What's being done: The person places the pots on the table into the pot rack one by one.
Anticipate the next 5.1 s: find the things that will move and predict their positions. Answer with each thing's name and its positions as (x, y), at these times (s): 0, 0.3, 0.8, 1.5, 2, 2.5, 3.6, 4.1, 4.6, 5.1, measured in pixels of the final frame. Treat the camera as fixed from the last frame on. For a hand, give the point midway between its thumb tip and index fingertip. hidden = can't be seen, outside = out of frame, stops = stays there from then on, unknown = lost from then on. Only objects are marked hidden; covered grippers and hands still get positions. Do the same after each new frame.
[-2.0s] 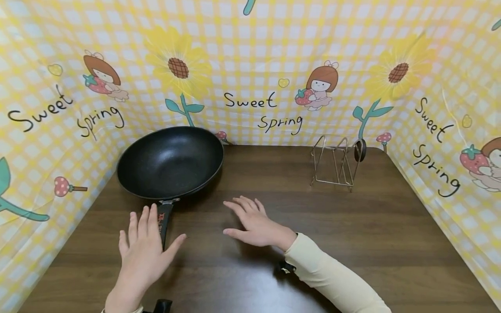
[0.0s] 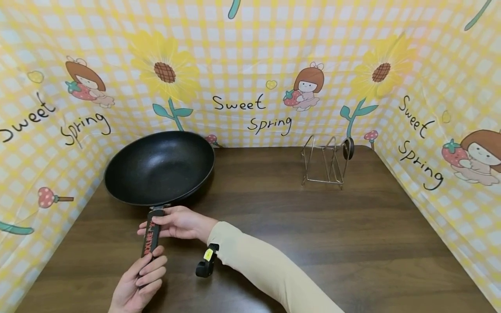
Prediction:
black wok with long handle: (160, 172) (160, 170) (165, 159) (185, 138) (199, 134) (213, 136) (233, 139) (239, 137) (250, 132) (266, 125)
left hand: (147, 250) (151, 256) (158, 260) (198, 253) (213, 250) (222, 251) (247, 243) (253, 247) (264, 250) (275, 249)
right hand: (143, 215) (144, 218) (149, 216) (179, 199) (190, 198) (202, 200) (228, 197) (234, 199) (245, 199) (258, 195)

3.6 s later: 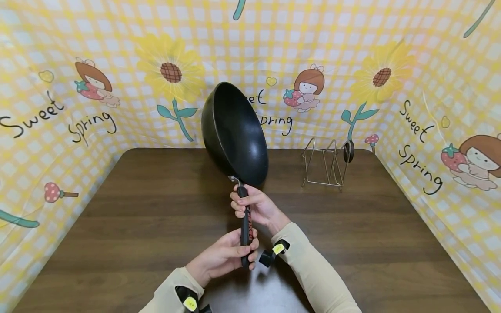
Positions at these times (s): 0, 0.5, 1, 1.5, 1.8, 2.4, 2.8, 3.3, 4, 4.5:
black wok with long handle: (235, 139) (241, 137) (251, 133) (267, 126) (276, 119) (296, 110) (315, 103) (333, 103) (338, 113) (345, 119)
left hand: (246, 240) (252, 245) (263, 248) (274, 248) (279, 245) (291, 243) (299, 242) (307, 240) (311, 241) (313, 243)
right hand: (229, 196) (235, 198) (245, 198) (258, 194) (266, 191) (282, 187) (293, 186) (305, 185) (309, 186) (313, 191)

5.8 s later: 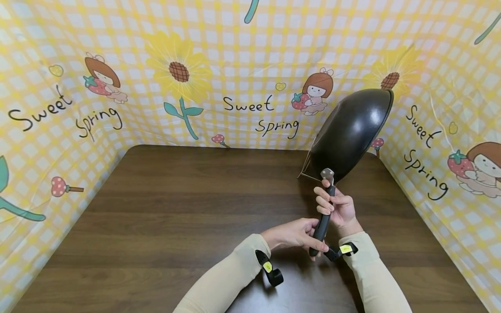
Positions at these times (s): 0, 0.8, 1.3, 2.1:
left hand: (316, 242) (312, 240) (309, 235) (310, 230)

